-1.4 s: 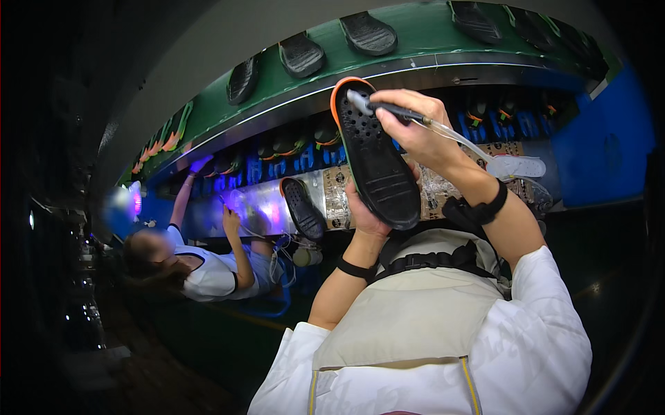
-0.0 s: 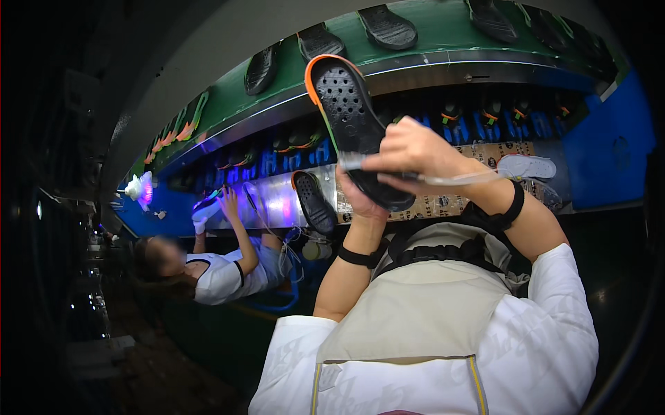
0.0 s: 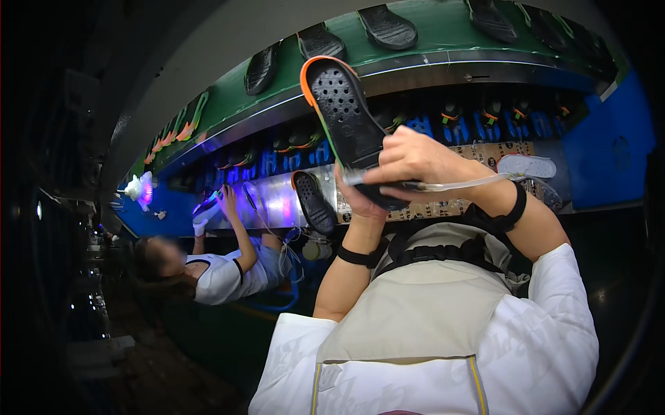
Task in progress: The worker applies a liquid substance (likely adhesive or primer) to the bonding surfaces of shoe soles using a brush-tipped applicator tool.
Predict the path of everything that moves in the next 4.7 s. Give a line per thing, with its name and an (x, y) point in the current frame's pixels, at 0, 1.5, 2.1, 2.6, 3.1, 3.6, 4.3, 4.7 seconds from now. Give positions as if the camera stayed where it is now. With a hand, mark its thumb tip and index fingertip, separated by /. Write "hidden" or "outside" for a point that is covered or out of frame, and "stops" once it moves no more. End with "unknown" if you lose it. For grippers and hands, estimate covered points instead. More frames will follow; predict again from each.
black shoe sole with orange and green trim: (351, 130) (312, 125) (378, 117) (381, 118) (383, 130) (377, 148) (353, 150) (338, 154)
brush-tipped applicator with tubes: (395, 182) (395, 180) (408, 185) (409, 187) (406, 137) (401, 137) (416, 143) (417, 162)
left hand: (333, 159)/(362, 137) (287, 156)/(347, 117) (330, 126)/(365, 113) (337, 120)/(369, 111) (337, 136)/(374, 126) (344, 157)/(384, 145) (340, 181)/(359, 153) (329, 183)/(345, 158)
right hand: (388, 190)/(371, 182) (394, 208)/(376, 193) (408, 206)/(388, 196) (405, 205)/(388, 192) (399, 146)/(391, 136) (395, 142)/(382, 126) (408, 147)/(402, 140) (410, 167)/(405, 163)

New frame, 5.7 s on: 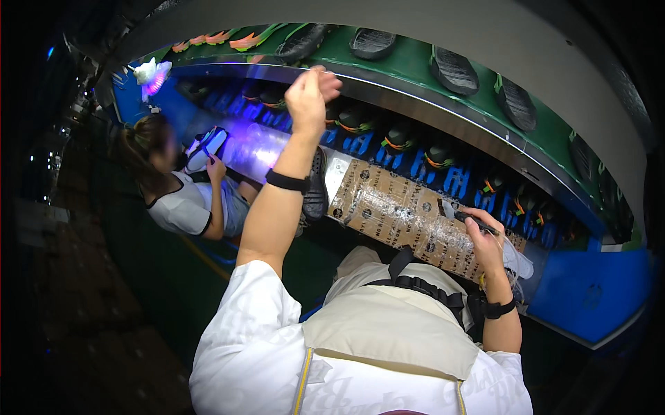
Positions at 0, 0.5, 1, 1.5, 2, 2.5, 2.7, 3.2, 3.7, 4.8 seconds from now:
black shoe sole with orange and green trim: hidden hidden hidden (265, 60) (349, 139) (417, 186) (424, 188) (419, 185) (416, 191) (372, 131)
brush-tipped applicator with tubes: (471, 219) (468, 214) (467, 205) (470, 201) (473, 189) (446, 150) (448, 161) (464, 166) (439, 180) (441, 210)
left hand: (312, 67)/(322, 67) (320, 48)/(312, 39) (258, 37)/(251, 37) (270, 63)/(257, 65) (339, 130)/(364, 124) (378, 160)/(422, 160) (390, 159)/(429, 158) (382, 158)/(424, 156) (381, 162)/(424, 160) (324, 111)/(407, 112)
right hand: (466, 220)/(464, 213) (464, 216)/(463, 210) (464, 206)/(464, 201) (468, 202)/(466, 196) (475, 190)/(469, 181) (441, 149)/(435, 143) (441, 161)/(436, 152) (457, 171)/(453, 159) (437, 187)/(431, 170) (426, 231)/(418, 212)

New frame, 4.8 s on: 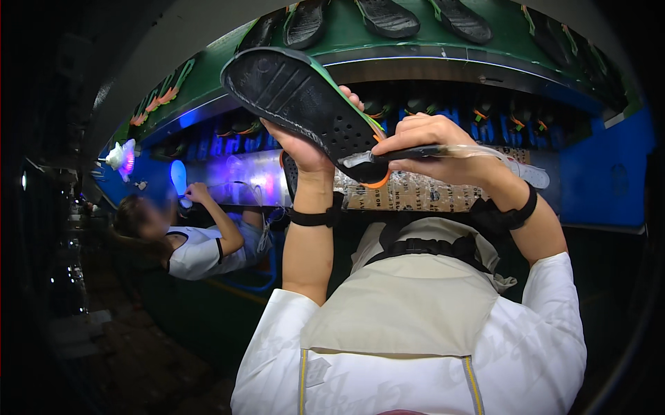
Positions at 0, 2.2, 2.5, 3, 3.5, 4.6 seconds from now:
black shoe sole with orange and green trim: (306, 112) (367, 154) (375, 145) (376, 139) (366, 139) (340, 116)
brush-tipped applicator with tubes: (403, 154) (389, 115) (380, 122) (397, 89) (369, 114) (385, 138)
left hand: (257, 116)/(330, 79) (346, 166)/(380, 152) (349, 155)/(379, 139) (354, 151)/(391, 133) (335, 154)/(367, 133) (315, 142)/(347, 119)
right hand: (398, 182)/(379, 165) (376, 120)/(376, 119) (371, 124)/(369, 114) (382, 104)/(378, 90) (362, 122)/(353, 105) (375, 154)/(362, 137)

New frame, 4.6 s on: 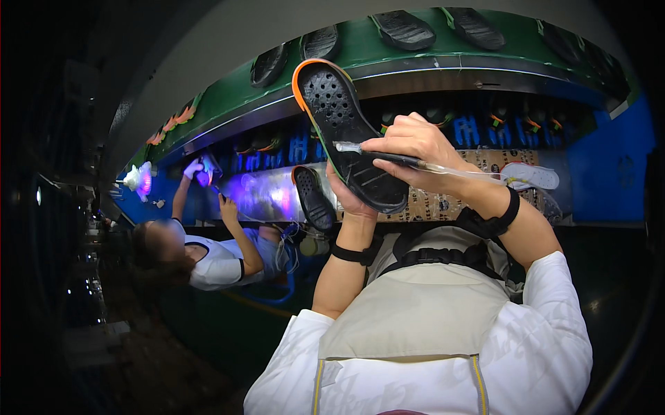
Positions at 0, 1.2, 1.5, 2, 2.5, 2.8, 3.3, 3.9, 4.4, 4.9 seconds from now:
black shoe sole with orange and green trim: (347, 135) (348, 108) (383, 112) (378, 132) (380, 156) (366, 153) (353, 152) (255, 118) (278, 71) hidden
brush-tipped applicator with tubes: (389, 157) (411, 180) (413, 185) (407, 183) (411, 151) (411, 159) (422, 144) (449, 152) (458, 164) (473, 193)
left hand: (324, 161)/(353, 137) (300, 124)/(366, 105) (336, 118)/(373, 112) (345, 128)/(373, 125) (347, 155)/(388, 147) (334, 162)/(369, 149) (325, 173)/(355, 151) (214, 128)/(256, 94) (269, 88)/(271, 84) (273, 92)/(265, 86)
right hand: (380, 172)/(366, 157) (408, 202)/(390, 191) (411, 201)/(386, 189) (405, 197)/(391, 185) (402, 161)/(389, 145) (407, 168)/(393, 159) (412, 150)/(405, 145) (446, 156)/(439, 149) (457, 165)/(453, 161) (468, 193)/(465, 189)

